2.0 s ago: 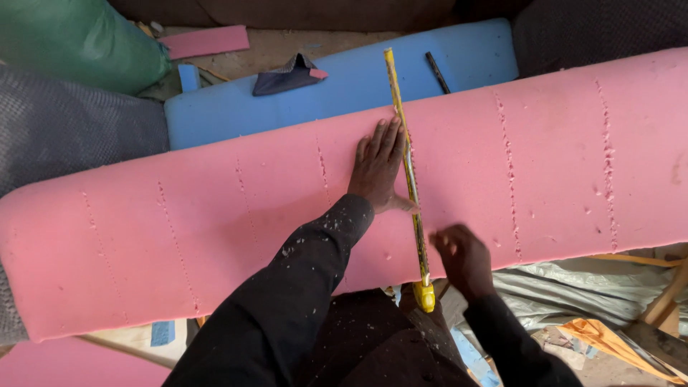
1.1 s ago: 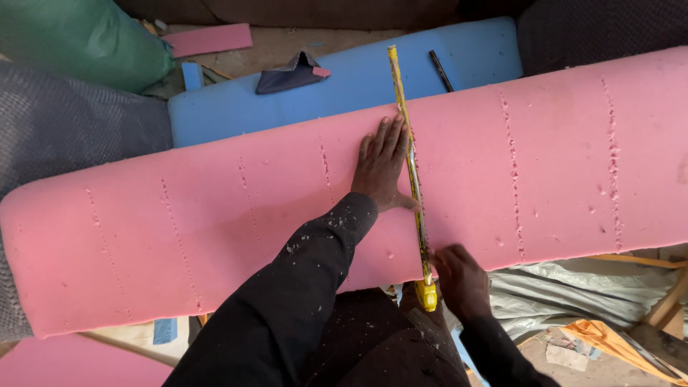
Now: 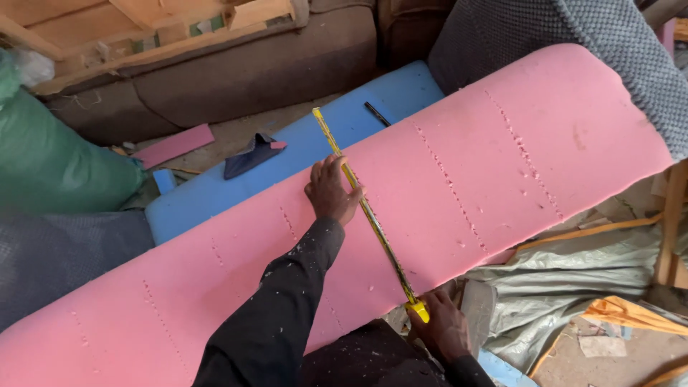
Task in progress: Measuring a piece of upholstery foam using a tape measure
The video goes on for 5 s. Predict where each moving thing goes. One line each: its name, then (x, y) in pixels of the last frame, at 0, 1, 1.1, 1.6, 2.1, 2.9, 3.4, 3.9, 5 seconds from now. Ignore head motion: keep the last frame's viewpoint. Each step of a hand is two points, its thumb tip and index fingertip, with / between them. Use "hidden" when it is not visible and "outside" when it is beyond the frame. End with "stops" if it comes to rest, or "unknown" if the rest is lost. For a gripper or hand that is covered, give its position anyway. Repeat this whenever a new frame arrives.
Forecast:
yellow tape measure: (417, 310) (357, 248) (346, 239) (346, 229) (339, 226) (339, 230) (340, 230) (321, 246) (253, 232)
left hand: (361, 189)/(345, 160) (331, 210)/(330, 197) (318, 200)/(319, 191) (315, 186)/(320, 193) (313, 184)/(317, 192) (315, 188)/(319, 194) (316, 189)/(319, 191) (291, 204)/(300, 204) (262, 218)/(246, 224)
right hand: (409, 310)/(419, 300) (358, 219)/(355, 215) (369, 197)/(364, 193) (350, 150)/(346, 147) (353, 172)/(352, 171) (345, 151)/(342, 153) (349, 160)/(354, 162) (324, 231)/(328, 239) (280, 184)/(279, 185)

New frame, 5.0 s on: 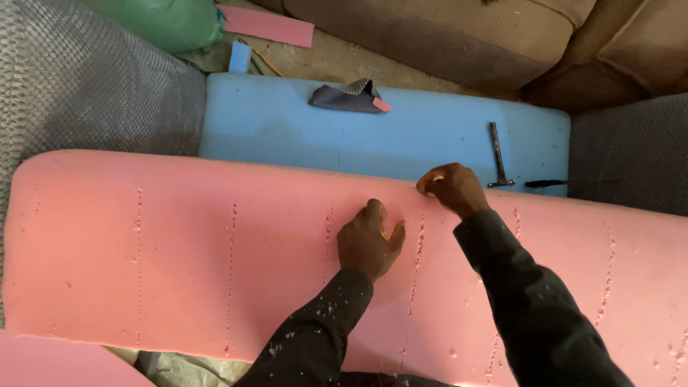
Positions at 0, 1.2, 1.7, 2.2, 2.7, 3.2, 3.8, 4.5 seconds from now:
yellow tape measure: (384, 233) (379, 236) (276, 278) hidden hidden hidden hidden hidden
left hand: (402, 226)/(382, 220) (398, 228)/(379, 224) (296, 260)/(281, 248) (302, 253)/(285, 244) (301, 251)/(284, 244) (286, 245)/(274, 234) (285, 226)/(266, 219) (280, 226)/(260, 218)
right hand: (423, 188)/(419, 187) (400, 311)/(398, 309) (392, 304)/(392, 296) (376, 374)/(376, 364) (376, 356)/(376, 350) (380, 332)/(388, 326) (349, 173)/(348, 172) (346, 196)/(345, 193)

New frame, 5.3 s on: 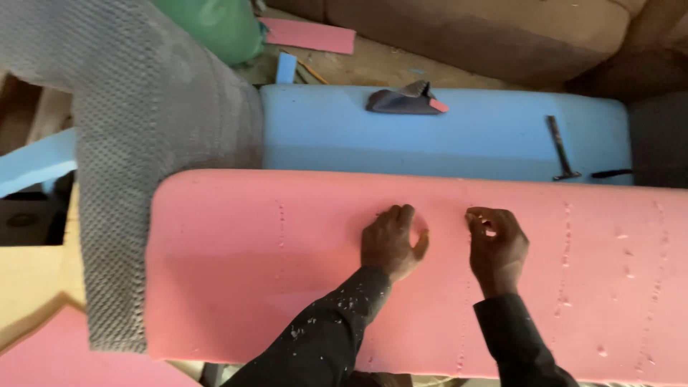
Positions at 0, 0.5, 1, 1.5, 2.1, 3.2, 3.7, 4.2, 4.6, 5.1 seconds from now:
left hand: (426, 235)/(410, 222) (372, 224)/(357, 220) (362, 225)/(353, 221) (359, 225)/(352, 222) (356, 225)/(348, 224) (252, 207)/(227, 204) (250, 202)/(225, 200) (244, 204)/(219, 203) (243, 205)/(217, 203) (201, 220)/(191, 217)
right hand: (471, 215)/(472, 214) (385, 173)/(383, 173) (381, 210)/(382, 208) (380, 206)/(382, 209) (381, 257)/(381, 256) (290, 175)/(297, 172) (292, 166)/(295, 170) (286, 172)/(291, 178) (285, 211)/(290, 208) (268, 231)/(277, 223)

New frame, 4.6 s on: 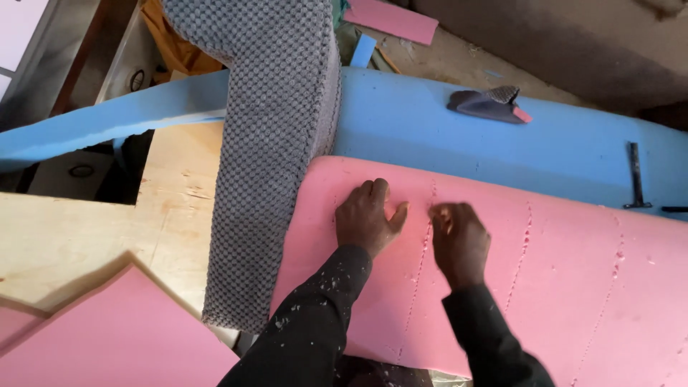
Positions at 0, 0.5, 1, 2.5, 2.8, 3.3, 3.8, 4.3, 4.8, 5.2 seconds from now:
yellow tape measure: hidden (348, 223) hidden outside outside outside outside outside (293, 383) (293, 386)
left hand: (408, 206)/(383, 200) (371, 216)/(357, 210) (315, 204)/(303, 208) outside outside (297, 349)/(291, 355) (333, 193)/(314, 193) (338, 188)/(330, 179) (333, 201)/(328, 195) (315, 273)/(326, 198)
right hand: (435, 215)/(438, 213) (422, 235)/(428, 227) (356, 170)/(361, 168) outside outside/(354, 381) outside/(300, 363) outside/(299, 382) (301, 370)/outside (301, 347)/(303, 351) (297, 355)/(298, 357)

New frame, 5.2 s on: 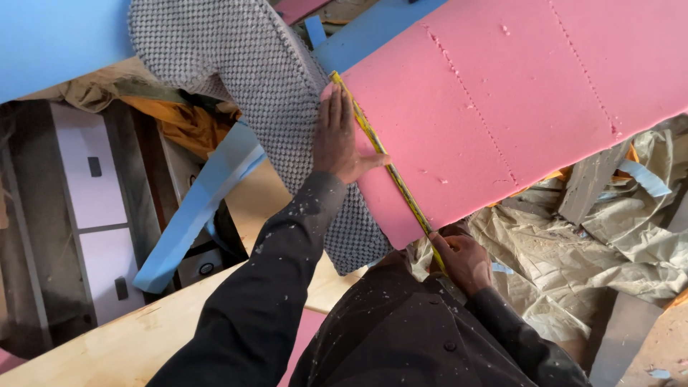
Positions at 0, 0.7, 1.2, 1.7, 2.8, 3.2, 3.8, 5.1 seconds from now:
yellow tape measure: (440, 258) (439, 258) (438, 250) (428, 250) (424, 249) (428, 249) (430, 250) (425, 247)
left hand: (388, 165)/(346, 95) (392, 164)/(360, 114) (400, 177)/(361, 115) (400, 179)/(360, 115) (401, 179)/(360, 117) (401, 180)/(363, 116) (402, 182)/(360, 117) (385, 152)/(347, 87)
right hand: (424, 235)/(431, 246) (429, 235)/(428, 237) (431, 249)/(435, 241) (399, 151)/(401, 149) (362, 97)/(359, 90) (390, 147)/(388, 142) (437, 230)/(436, 225) (378, 142)/(378, 139)

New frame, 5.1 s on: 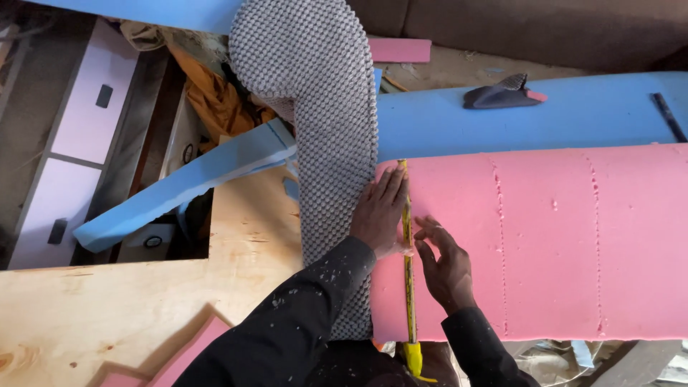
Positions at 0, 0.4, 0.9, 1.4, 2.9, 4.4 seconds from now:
yellow tape measure: (413, 357) (415, 356) (414, 353) (413, 352) (491, 377) outside
left hand: (410, 243)/(409, 176) (409, 251)/(408, 173) (421, 241)/(407, 174) (414, 213)/(402, 209) (476, 224)/(472, 224) outside
right hand: (416, 240)/(416, 237) (418, 169)/(422, 161) (406, 161)/(406, 160) (410, 155)/(409, 153) (529, 338)/(523, 334) outside

